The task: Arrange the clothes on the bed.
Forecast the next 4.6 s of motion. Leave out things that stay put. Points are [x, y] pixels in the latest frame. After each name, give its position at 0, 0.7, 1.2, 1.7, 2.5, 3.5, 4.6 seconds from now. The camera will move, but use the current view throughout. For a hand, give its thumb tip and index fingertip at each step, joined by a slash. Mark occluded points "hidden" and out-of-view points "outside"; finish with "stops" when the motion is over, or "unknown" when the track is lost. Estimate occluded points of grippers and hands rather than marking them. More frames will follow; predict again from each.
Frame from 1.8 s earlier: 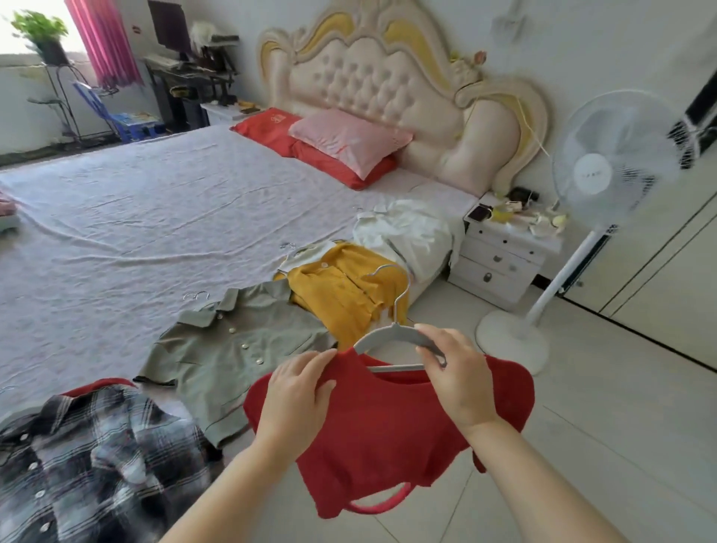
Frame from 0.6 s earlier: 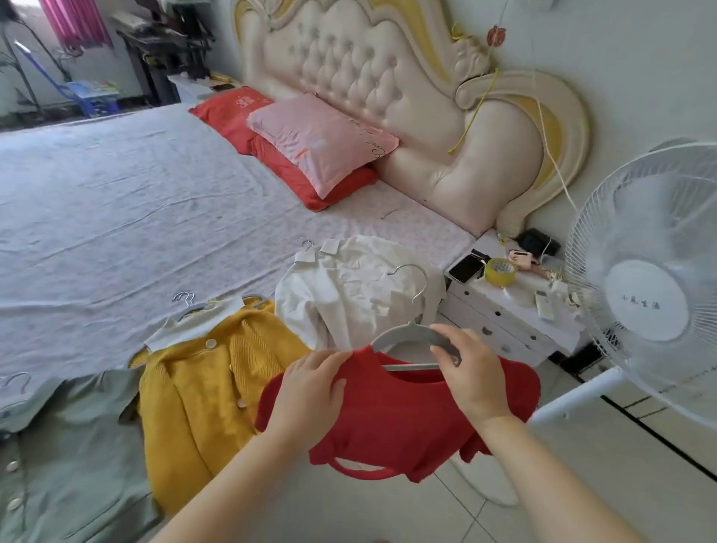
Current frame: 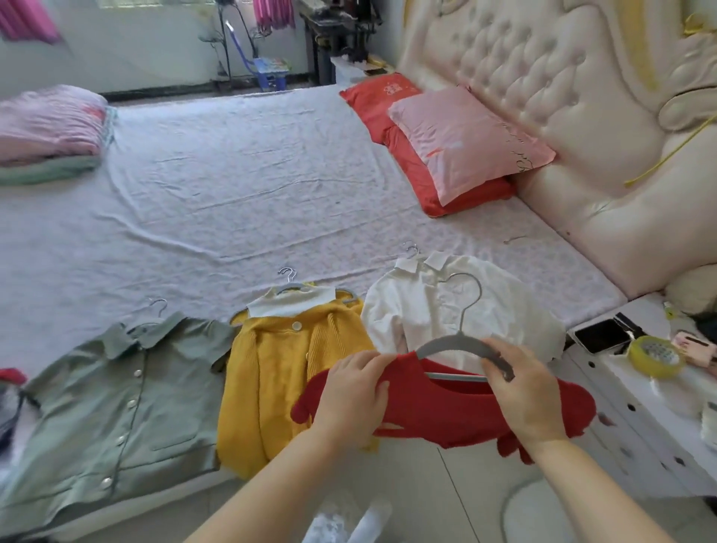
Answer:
red short-sleeved top on hanger: [437, 409] [206, 464] [98, 451] [141, 422] [156, 431] [183, 368] [183, 368]
black and white plaid shirt on hanger: [9, 414] [9, 414] [9, 414] [9, 414] [9, 414] outside outside
left hand: [383, 376]/[395, 351] [26, 518]/[29, 480] outside [15, 342]/[24, 325] [47, 355]/[49, 337] outside outside
right hand: [481, 362]/[476, 341] [159, 406]/[145, 387] [23, 368]/[17, 351] [95, 312]/[92, 302] [107, 343]/[117, 332] outside outside

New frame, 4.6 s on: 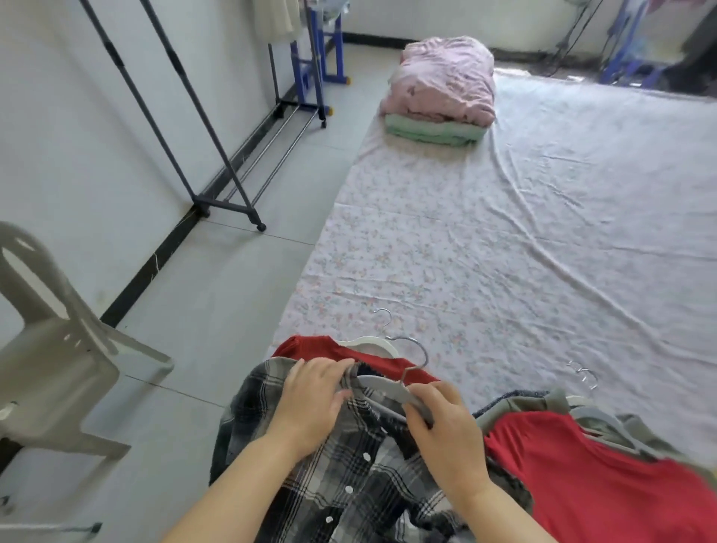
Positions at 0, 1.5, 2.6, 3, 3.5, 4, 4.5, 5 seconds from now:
black and white plaid shirt on hanger: [358, 470] hidden hidden hidden outside outside outside outside

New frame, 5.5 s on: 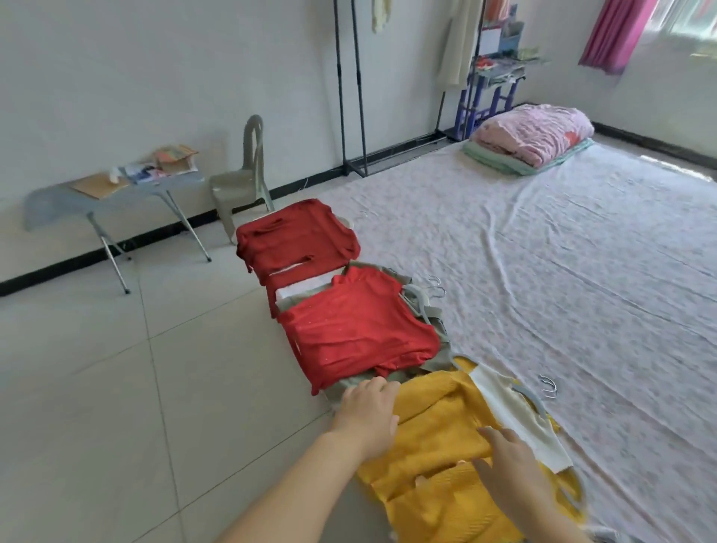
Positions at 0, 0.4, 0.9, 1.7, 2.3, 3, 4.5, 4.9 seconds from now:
dark red long-sleeved sweater on hanger: [297, 244] [297, 244] [297, 244] [297, 244] [297, 244] [303, 228] [174, 265] [175, 362]
left hand: [396, 412]/[396, 379] [281, 329]/[284, 303] [242, 249]/[245, 238] [253, 188]/[263, 182] [299, 195]/[307, 194] [307, 199]/[317, 197] [206, 249]/[205, 245] [216, 324]/[233, 323]
right hand: [467, 448]/[474, 417] [344, 351]/[351, 329] [289, 265]/[295, 255] [280, 212]/[293, 209] [328, 215]/[336, 216] [341, 215]/[343, 217] [186, 272]/[194, 254] [210, 381]/[221, 354]

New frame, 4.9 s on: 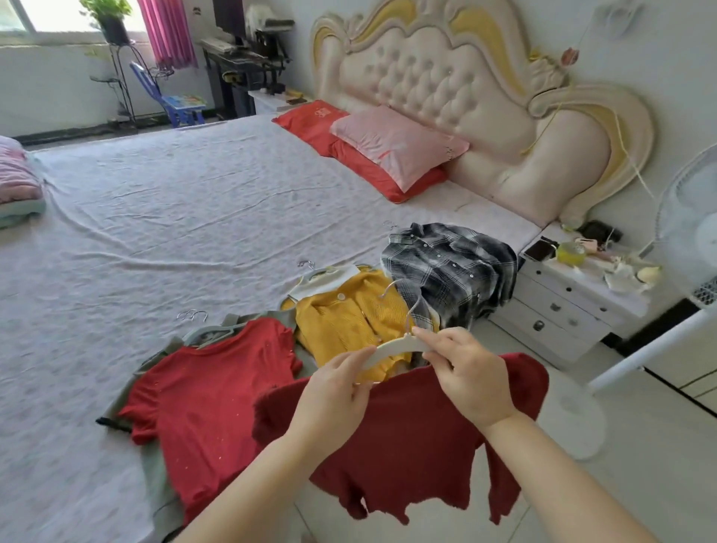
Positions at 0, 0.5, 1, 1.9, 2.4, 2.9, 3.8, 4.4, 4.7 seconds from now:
red short-sleeved top on hanger: [207, 403] [207, 403] [207, 403] [207, 403] [207, 403] [232, 386] [228, 388] [175, 384] [76, 468]
dark red long-sleeved sweater on hanger: [403, 437] [389, 303] [363, 288] [324, 306] stops
gray-green button shirt on hanger: [157, 470] [157, 470] [157, 470] [157, 470] [157, 470] [131, 337] [120, 349] outside outside
left hand: [366, 380]/[375, 343] [370, 254]/[372, 230] [331, 239]/[328, 226] [295, 274]/[284, 267] [212, 319]/[204, 308] [182, 345]/[167, 333] [186, 351]/[173, 336] [120, 349]/[96, 332] outside
right hand: [427, 358]/[416, 329] [407, 240]/[398, 222] [355, 229]/[343, 221] [319, 269]/[311, 262] [264, 300]/[259, 291] [206, 327]/[212, 322] [208, 332]/[205, 320] [154, 327]/[146, 309] [37, 398]/[35, 376]

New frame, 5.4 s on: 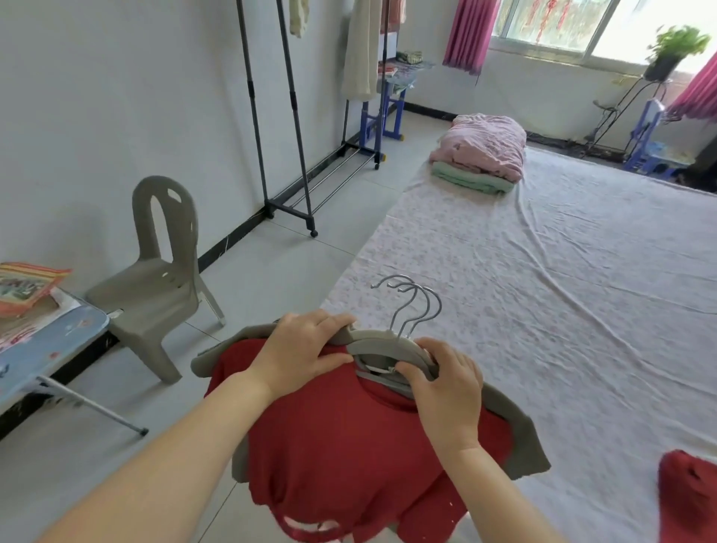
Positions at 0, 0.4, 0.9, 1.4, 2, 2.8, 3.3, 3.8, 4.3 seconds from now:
red short-sleeved top on hanger: [347, 448] [360, 355] [359, 359] [370, 381] [370, 381] [370, 381] hidden hidden hidden
gray-green button shirt on hanger: [515, 437] [460, 341] [442, 347] [436, 349] [436, 349] [436, 349] hidden hidden hidden
left hand: [350, 352]/[351, 314] [361, 291]/[361, 270] [367, 299]/[368, 280] [359, 317]/[364, 300] [365, 328]/[380, 314] outside outside outside outside
right hand: [399, 361]/[413, 346] [389, 299]/[397, 290] [390, 303]/[397, 298] [382, 335]/[394, 323] [393, 369]/[417, 360] outside unknown

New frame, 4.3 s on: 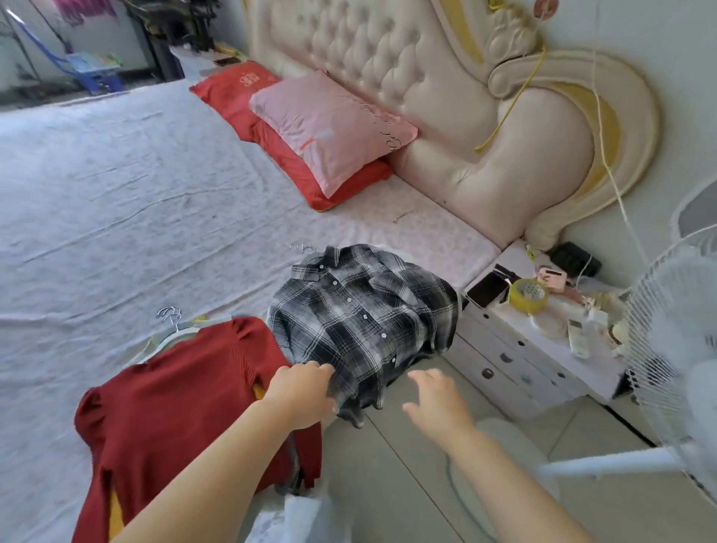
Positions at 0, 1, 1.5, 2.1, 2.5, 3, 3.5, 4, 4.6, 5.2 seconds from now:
black and white plaid shirt on hanger: [364, 319] [364, 319] [348, 323] [350, 326] [357, 326] [364, 303] [389, 314] [418, 444] outside outside
white collared shirt on hanger: hidden [381, 227] [371, 240] [378, 243] [383, 239] [410, 214] [492, 225] [637, 311] hidden hidden
left hand: [332, 393]/[330, 367] [295, 265]/[285, 260] [297, 274]/[281, 274] [297, 280]/[294, 283] [301, 280]/[298, 281] [317, 255]/[311, 244] [339, 273]/[334, 256] [304, 408]/[286, 373] unknown
right hand: [404, 397]/[410, 365] [330, 246]/[329, 241] [311, 258]/[318, 258] [315, 260]/[318, 256] [326, 255]/[326, 250] [356, 230]/[358, 217] [404, 248]/[411, 227] [455, 349]/[480, 311] unknown

